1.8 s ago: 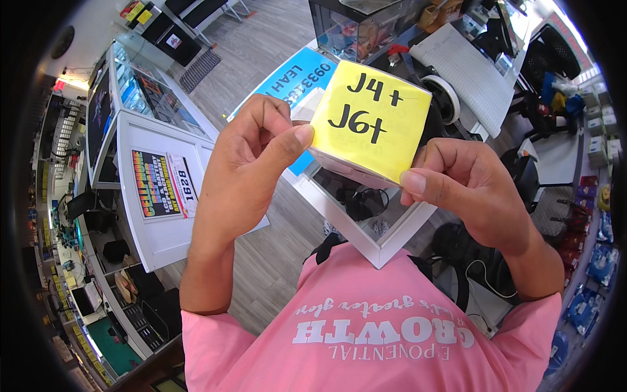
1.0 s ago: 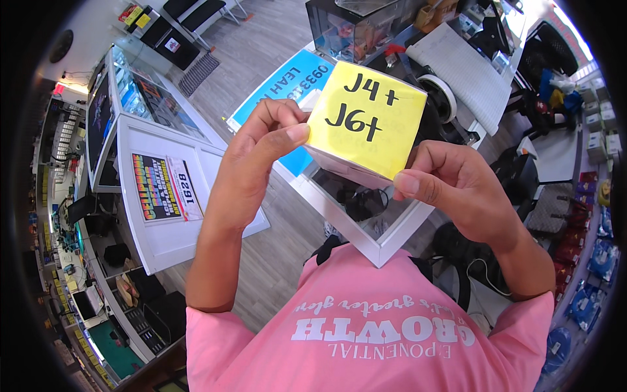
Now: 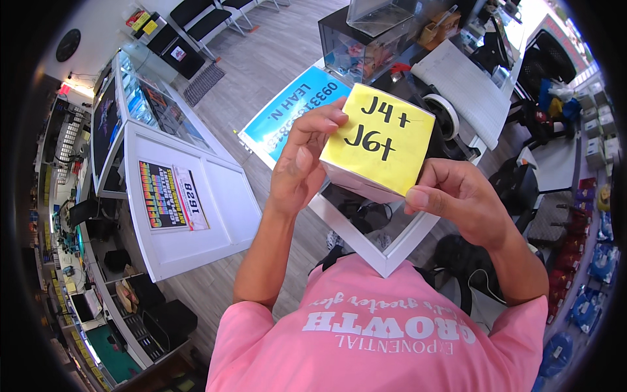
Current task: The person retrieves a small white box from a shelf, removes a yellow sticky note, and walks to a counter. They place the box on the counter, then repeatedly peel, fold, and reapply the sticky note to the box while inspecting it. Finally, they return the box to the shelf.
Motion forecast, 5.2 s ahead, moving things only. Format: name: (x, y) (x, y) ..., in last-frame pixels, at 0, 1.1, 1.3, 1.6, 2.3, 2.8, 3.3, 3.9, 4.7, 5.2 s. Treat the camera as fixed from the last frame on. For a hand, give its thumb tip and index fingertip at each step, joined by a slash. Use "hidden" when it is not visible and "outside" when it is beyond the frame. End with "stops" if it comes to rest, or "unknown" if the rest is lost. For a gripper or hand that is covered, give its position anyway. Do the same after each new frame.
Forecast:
left hand: (307, 152)/(331, 136) (356, 155)/(344, 126) (385, 176)/(352, 128) (368, 165)/(349, 130) (387, 194)/(354, 137) (362, 186)/(348, 145) (362, 185)/(344, 143) (368, 174)/(350, 142) (404, 183)/(306, 109) (357, 221)/(265, 117)
right hand: (412, 196)/(415, 203) (406, 194)/(411, 203) (409, 195)/(413, 203) (406, 194)/(411, 203) (411, 192)/(412, 201) (410, 201)/(413, 201) (410, 205)/(421, 190) (400, 186)/(421, 180) (448, 169)/(468, 139) (456, 160)/(452, 145)

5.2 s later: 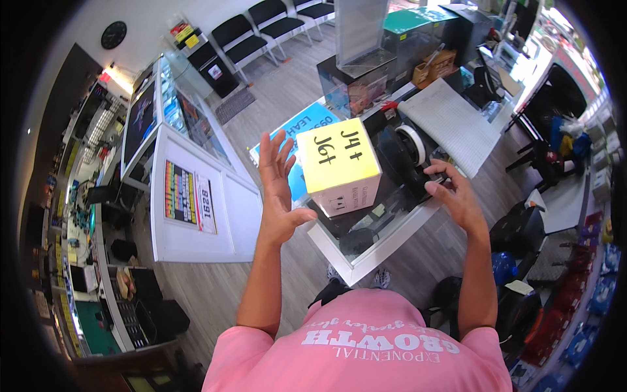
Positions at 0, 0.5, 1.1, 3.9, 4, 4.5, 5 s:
left hand: (315, 215)/(266, 136) (352, 206)/(290, 155) (433, 240)/(435, 230) (335, 141)/(332, 134) (335, 140)/(332, 133) (367, 118)/(363, 110) (367, 118)/(361, 108)
right hand: (430, 187)/(430, 174) (434, 172)/(429, 176) (450, 190)/(445, 195) (346, 222)/(351, 221) (346, 222)/(351, 222) (372, 207)/(372, 212) (374, 204)/(374, 211)

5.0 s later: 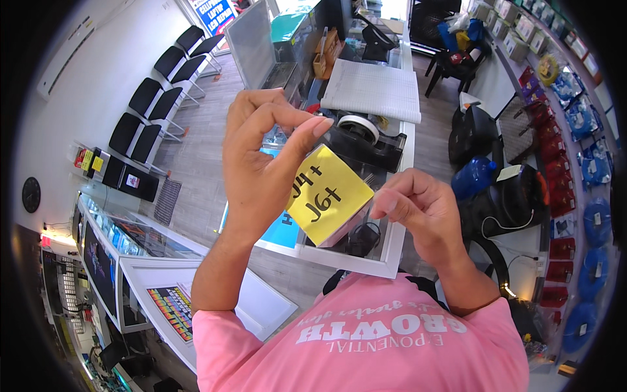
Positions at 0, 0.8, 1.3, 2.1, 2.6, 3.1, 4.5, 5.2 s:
left hand: (322, 131)/(310, 125) (330, 145)/(318, 148) (333, 144)/(319, 147) (331, 144)/(314, 148) (330, 146)/(313, 148) (326, 144)/(312, 131) (325, 168)/(307, 111) (318, 166)/(307, 114)
right hand: (382, 199)/(381, 206) (380, 192)/(381, 209) (379, 198)/(380, 211) (383, 191)/(385, 210) (381, 193)/(383, 209) (380, 195)/(381, 210) (372, 206)/(373, 189) (375, 187)/(339, 168)

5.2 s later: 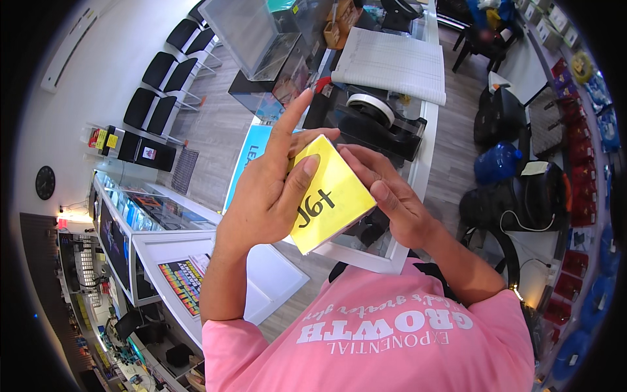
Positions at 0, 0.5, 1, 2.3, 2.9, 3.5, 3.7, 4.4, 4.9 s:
white box with yellow J4+ J6+ note: (322, 194) (322, 194) (326, 195) (331, 191) (337, 173) (331, 168) stops
left hand: (314, 159)/(303, 97) (306, 162)/(301, 99) (305, 156)/(311, 105) (290, 199)/(290, 174) (353, 218)/(296, 136) (325, 301)/(306, 254) (381, 290)/(375, 263) (414, 144)/(421, 139) (430, 150)/(429, 147)
right hand: (379, 186)/(341, 158) (367, 153)/(330, 134) (407, 214)/(377, 175) (345, 244)/(398, 151) (381, 204)/(393, 132) (425, 114)/(413, 117) (406, 123)/(403, 128) (466, 174)/(464, 174) (461, 192)/(464, 191)

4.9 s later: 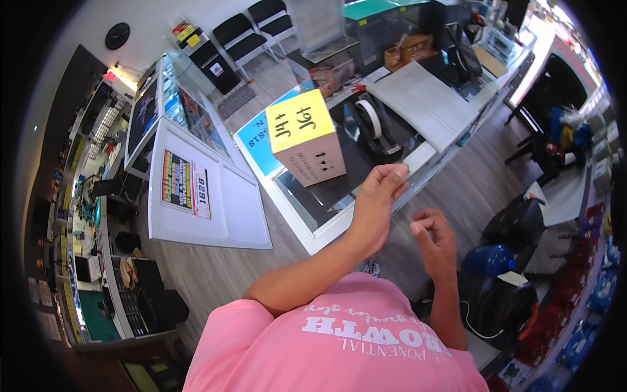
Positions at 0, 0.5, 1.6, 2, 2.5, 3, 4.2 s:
left hand: (396, 170)/(399, 170) (262, 106)/(274, 99) (274, 94)/(281, 99) (274, 93)/(280, 99) (275, 93)/(281, 99) (277, 95)/(282, 101) (280, 103)/(297, 107)
right hand: (412, 228)/(415, 229) (313, 192)/(315, 192) (296, 160)/(298, 168) (295, 160)/(297, 168) (295, 161)/(296, 169) (295, 161)/(297, 168) (303, 162)/(305, 170)

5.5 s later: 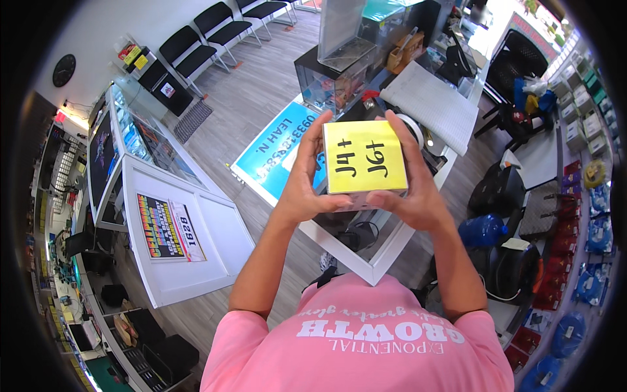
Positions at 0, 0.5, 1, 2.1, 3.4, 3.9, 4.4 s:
white box with yellow J4+ J6+ note: (364, 162) (369, 161) (356, 160) (325, 210) outside hidden hidden
left hand: (354, 203)/(325, 117) (360, 216)/(326, 133) (343, 193)/(328, 121) (342, 251)/(287, 190) outside unknown
right hand: (372, 204)/(398, 116) (366, 210)/(390, 136) (350, 205)/(381, 139) (332, 259)/(398, 226) outside outside outside

